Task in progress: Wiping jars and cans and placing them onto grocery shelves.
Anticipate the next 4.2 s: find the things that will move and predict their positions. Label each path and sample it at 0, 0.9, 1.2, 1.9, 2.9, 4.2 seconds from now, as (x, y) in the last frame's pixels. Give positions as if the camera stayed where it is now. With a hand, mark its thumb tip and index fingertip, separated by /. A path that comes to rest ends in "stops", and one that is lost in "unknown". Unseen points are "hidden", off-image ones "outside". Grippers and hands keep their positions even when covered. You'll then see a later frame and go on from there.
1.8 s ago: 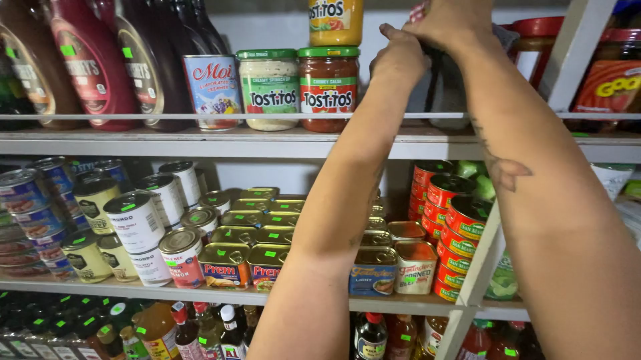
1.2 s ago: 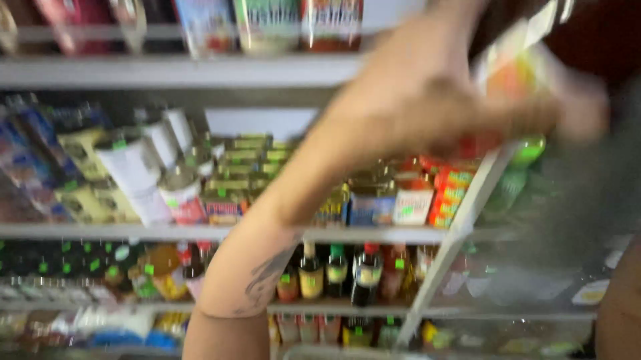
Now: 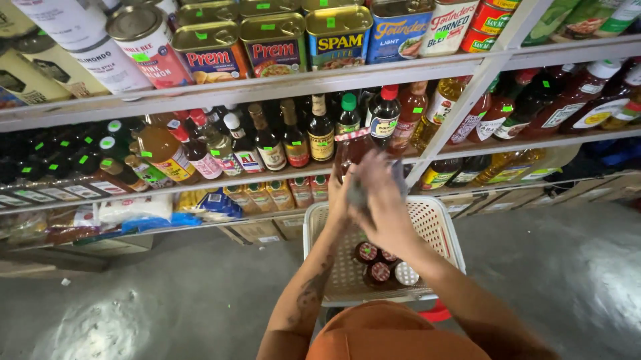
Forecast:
strawberry jam jar with checkered lid: (354, 160) (378, 147) (381, 169) (398, 145) (379, 155) (360, 131)
gray wiping cloth: (381, 185) (385, 167) (407, 145) (425, 195) (409, 143) (397, 149)
left hand: (356, 168)/(346, 157) (368, 165)/(370, 151) (370, 157)/(369, 149) (378, 155)/(362, 128) (371, 150)/(359, 129) (365, 144)/(341, 120)
right hand: (359, 192)/(374, 160) (371, 188)/(373, 154) (403, 146)/(402, 118) (440, 150)/(409, 136) (418, 121)/(399, 108) (389, 153)/(403, 125)

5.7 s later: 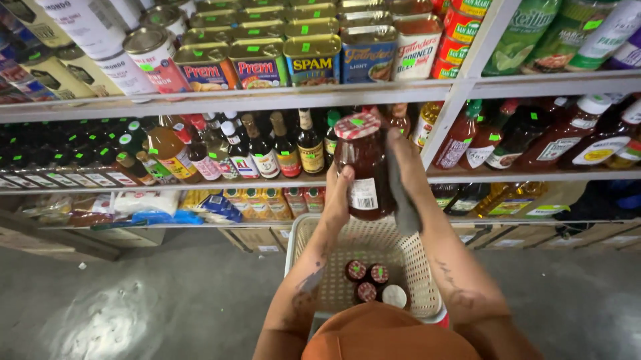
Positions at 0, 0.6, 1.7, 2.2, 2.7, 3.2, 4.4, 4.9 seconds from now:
strawberry jam jar with checkered lid: (364, 167) (364, 164) hidden outside outside outside outside hidden
gray wiping cloth: (403, 195) (388, 219) outside outside outside outside outside (442, 254)
left hand: (346, 168)/(348, 151) (375, 175)/(349, 142) unknown
right hand: (388, 138)/(382, 114) (409, 162)/(399, 155) unknown

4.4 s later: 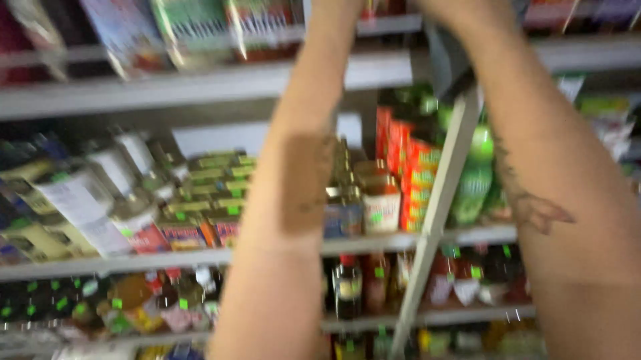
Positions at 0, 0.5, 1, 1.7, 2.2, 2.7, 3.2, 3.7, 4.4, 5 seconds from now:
gray wiping cloth: (449, 60) outside outside outside (432, 351) (382, 289) (367, 294) (382, 347) (364, 286) (395, 314)
Nutella jar with white lid: outside outside outside outside (397, 355) (357, 289) (346, 273) (363, 274) (343, 296) (358, 259)
left hand: (367, 33)/(372, 12) (397, 359)/(400, 343) outside outside outside/(377, 342) (357, 301)/(345, 290) (342, 278)/(341, 275) (368, 282)/(335, 254) (321, 285)/(351, 276) (351, 273)/(331, 255)
right hand: (418, 69)/(411, 37) outside/(412, 350) outside outside (408, 326)/(402, 303) (358, 312)/(369, 276) (345, 311)/(358, 283) (403, 293)/(381, 283) (338, 292)/(349, 252) (413, 296)/(392, 276)

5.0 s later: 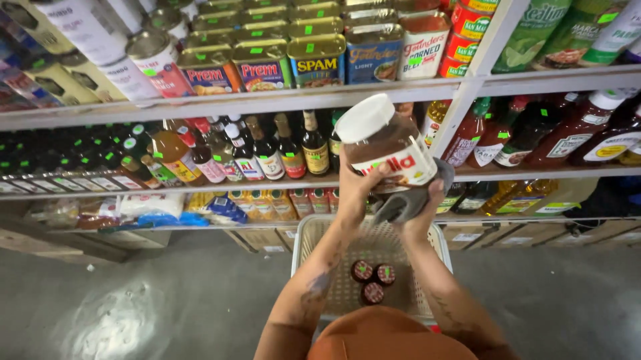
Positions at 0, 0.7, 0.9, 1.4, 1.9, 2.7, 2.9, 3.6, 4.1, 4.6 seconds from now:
gray wiping cloth: (413, 198) (382, 137) (379, 134) (407, 152) outside outside outside outside outside outside
Nutella jar with white lid: (386, 147) (369, 172) (371, 180) (372, 166) outside outside outside outside outside outside
left hand: (375, 161)/(352, 139) (384, 187)/(352, 153) (376, 182)/(349, 154) (381, 174)/(349, 141) (571, 21)/outside outside outside outside outside unknown
right hand: (435, 184)/(415, 162) (351, 157)/(358, 138) (355, 181)/(348, 160) (409, 152)/(409, 127) (547, 31)/outside outside outside outside outside outside

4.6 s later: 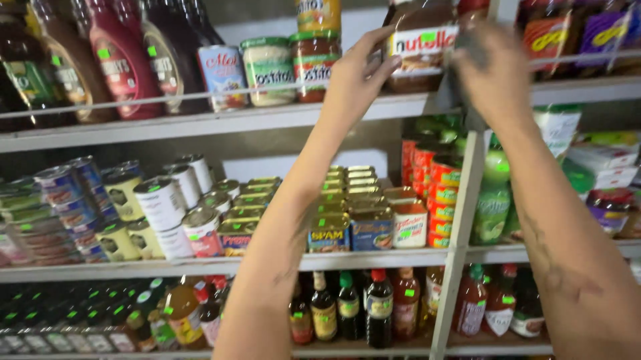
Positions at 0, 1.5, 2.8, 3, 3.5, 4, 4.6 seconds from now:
gray wiping cloth: (459, 85) outside (360, 293) (378, 333) outside (378, 277) (409, 319)
strawberry jam jar with checkered lid: hidden outside outside (359, 352) (364, 321) (381, 333) (361, 314)
left hand: (399, 69)/(386, 36) outside (337, 327)/(352, 317) (323, 320)/(351, 319) (327, 307)/(338, 285) (365, 310)/(362, 291) (326, 297)/(357, 288)
right hand: (457, 65)/(472, 38) outside (332, 325)/(344, 289) (373, 320)/(372, 327) (396, 321)/(372, 313) (371, 275)/(382, 247) (431, 296)/(418, 294)

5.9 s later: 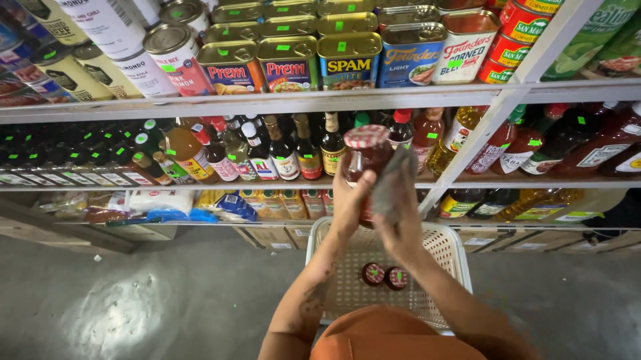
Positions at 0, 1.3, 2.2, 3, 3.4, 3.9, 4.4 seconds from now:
gray wiping cloth: (394, 185) outside outside outside outside outside outside
strawberry jam jar with checkered lid: (368, 170) hidden outside outside outside outside outside

